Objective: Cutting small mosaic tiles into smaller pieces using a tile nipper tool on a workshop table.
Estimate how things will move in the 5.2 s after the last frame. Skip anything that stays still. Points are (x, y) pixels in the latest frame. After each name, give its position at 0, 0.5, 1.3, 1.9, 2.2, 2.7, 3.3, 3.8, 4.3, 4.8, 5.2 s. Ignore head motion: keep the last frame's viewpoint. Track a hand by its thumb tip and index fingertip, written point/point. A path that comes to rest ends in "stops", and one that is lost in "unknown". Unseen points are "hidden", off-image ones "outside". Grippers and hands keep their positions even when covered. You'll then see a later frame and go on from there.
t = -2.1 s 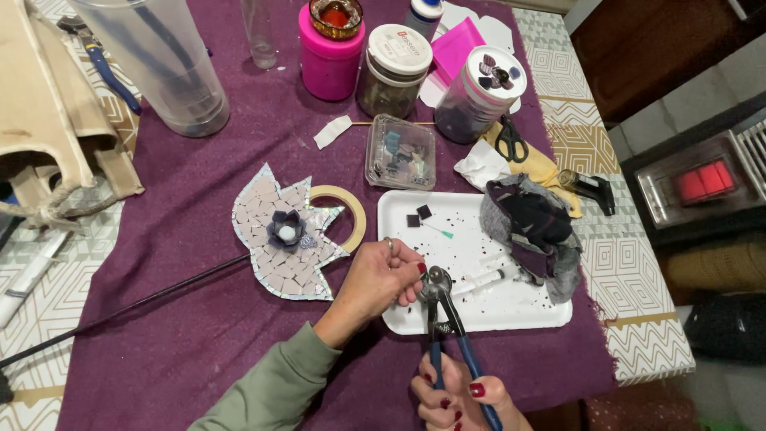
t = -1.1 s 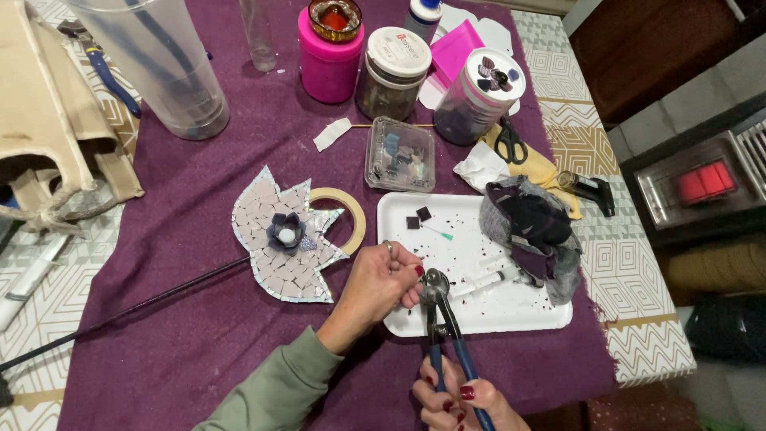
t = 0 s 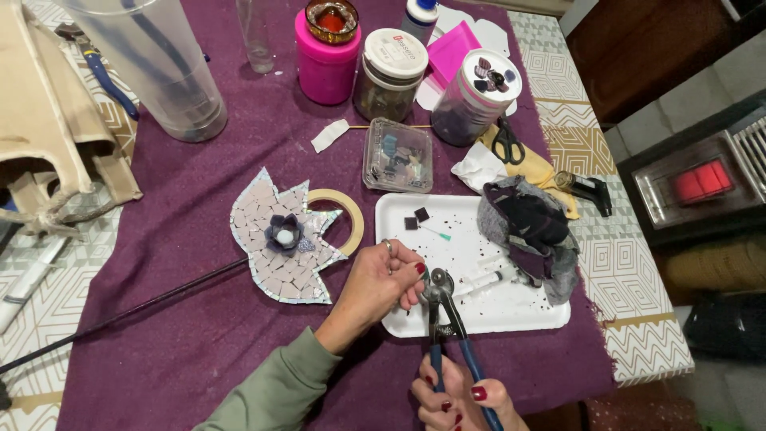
blue-handled wheeled tile nipper: (448, 330) (446, 330) (446, 330) (445, 329) (444, 329) (460, 329) (465, 325) (478, 328) (466, 327) (456, 329) (453, 328)
small dark mosaic tile: (426, 274) (426, 273) (425, 272) (425, 271) (424, 272) (427, 264) (425, 256) (426, 257) (433, 268) stops
left hand: (420, 265)/(421, 266) (420, 265)/(420, 266) (420, 264)/(420, 265) (419, 264)/(419, 265) (418, 264)/(419, 265) (418, 264)/(429, 251) (414, 261)/(430, 244) (419, 264)/(431, 245) (424, 270)/(425, 262) stops
right hand: (480, 390)/(435, 379) (470, 386)/(438, 381) (473, 391)/(434, 378) (470, 388)/(438, 381) (466, 387)/(439, 381) (500, 387)/(451, 379) (504, 385)/(454, 372) (494, 399)/(456, 372) (489, 389)/(450, 371) (482, 392)/(443, 377) (479, 391)/(443, 378)

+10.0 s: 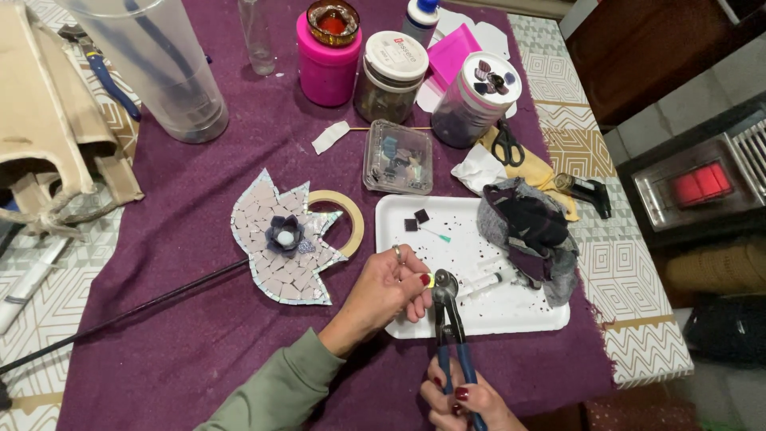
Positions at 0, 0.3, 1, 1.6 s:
right hand: (466, 393)/(444, 385) (477, 393)/(441, 382) (481, 397)/(437, 382) (470, 389)/(445, 385)

